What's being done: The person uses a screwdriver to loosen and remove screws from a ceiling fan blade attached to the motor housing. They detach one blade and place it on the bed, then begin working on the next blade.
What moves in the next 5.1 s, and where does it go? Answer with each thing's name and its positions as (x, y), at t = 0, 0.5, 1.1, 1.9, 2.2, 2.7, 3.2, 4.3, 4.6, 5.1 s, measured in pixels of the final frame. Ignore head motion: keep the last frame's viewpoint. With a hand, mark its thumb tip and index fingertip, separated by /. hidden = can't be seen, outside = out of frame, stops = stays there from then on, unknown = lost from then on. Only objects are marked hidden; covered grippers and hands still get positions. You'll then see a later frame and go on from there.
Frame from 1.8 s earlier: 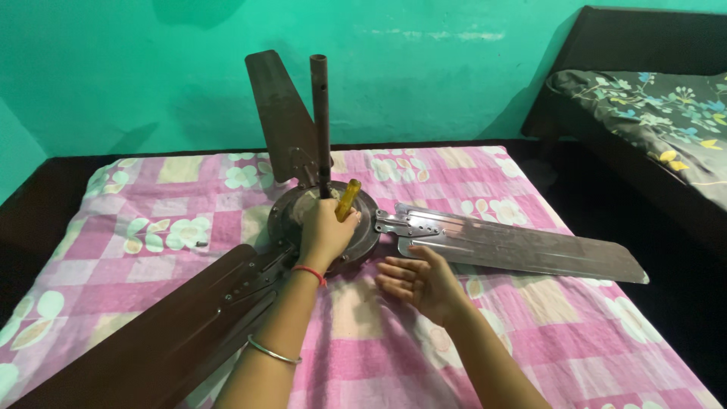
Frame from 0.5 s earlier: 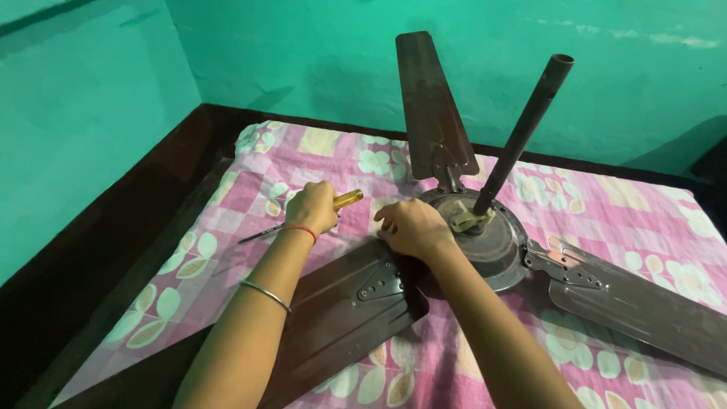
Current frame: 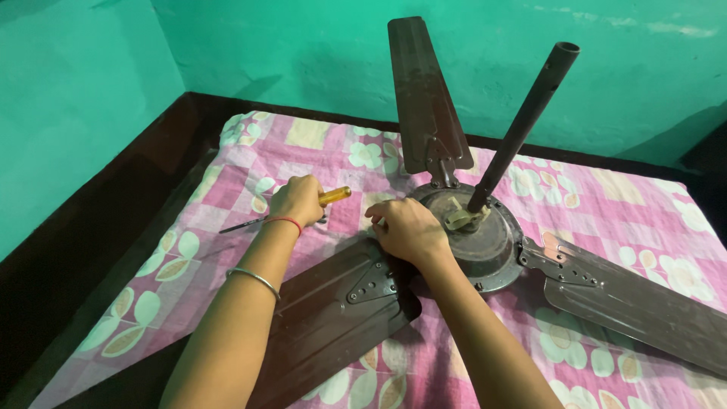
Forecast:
yellow-handled screwdriver: (295, 207) (329, 207) (465, 266) (518, 326) (518, 332) stops
brown metal fan blade: (657, 316) (657, 316) (657, 316) (657, 316) (673, 314) (667, 319) (694, 264) outside (232, 52) (191, 213)
left hand: (321, 209)/(321, 198) (349, 208)/(357, 194) (491, 273)/(502, 255) (539, 339)/(548, 323) (606, 266)/(598, 260) (636, 269)/(608, 258) (647, 254)/(596, 238) (351, 60)/(280, 79) (165, 102)/(100, 102) (178, 211)/(141, 224)
right hand: (376, 226)/(368, 216) (387, 214)/(376, 198) (557, 280)/(556, 267) (646, 307)/outside (658, 313)/outside (661, 323)/outside (685, 299)/outside (428, 132)/(489, 52) (278, 174)/(290, 88) (237, 218)/(221, 211)

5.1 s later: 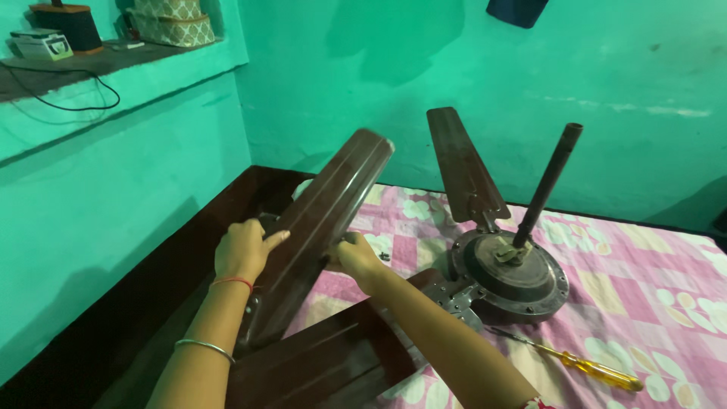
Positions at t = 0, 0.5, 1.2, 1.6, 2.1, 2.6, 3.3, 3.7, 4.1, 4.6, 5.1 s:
brown metal fan blade: (315, 227) (318, 255) (350, 250) (451, 285) stops
left hand: (287, 235)/(259, 244) (300, 271)/(276, 265) (352, 250)/(335, 251) (519, 293)/(510, 292) (519, 325)/(522, 301) (508, 326)/(517, 303) (472, 312)/(482, 295) (508, 330)/(517, 307) (491, 328)/(505, 309) (496, 326)/(509, 307) (476, 319)/(492, 302)
right hand: (328, 243)/(314, 238) (326, 265)/(325, 267) (406, 265)/(398, 257) (537, 300)/(529, 286) (552, 312)/(551, 291) (548, 316)/(549, 296) (522, 333)/(525, 310) (553, 321)/(547, 298) (547, 326)/(544, 305) (564, 328)/(556, 307) (547, 330)/(540, 313)

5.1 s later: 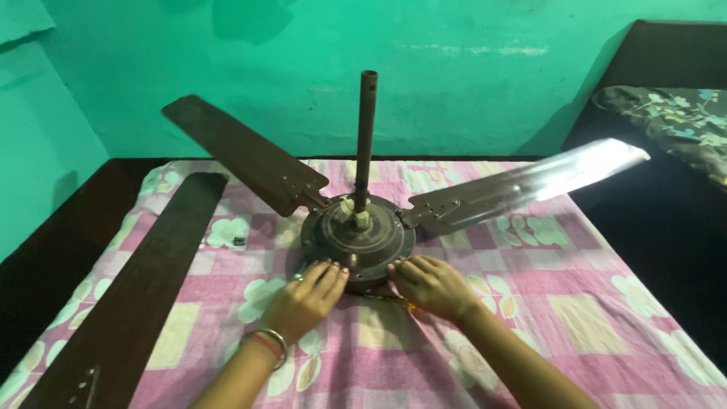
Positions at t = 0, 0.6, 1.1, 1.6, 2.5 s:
yellow-handled screwdriver: (409, 303) (409, 303) (409, 303) (421, 302) (412, 187)
left hand: (327, 290)/(341, 269) (354, 295)/(362, 274) (332, 289)/(341, 269) (424, 314)/(426, 305) (414, 189)/(410, 131)
right hand: (397, 283)/(389, 267) (407, 271)/(401, 252) (396, 282)/(390, 261) (433, 290)/(430, 224) (425, 282)/(424, 219)

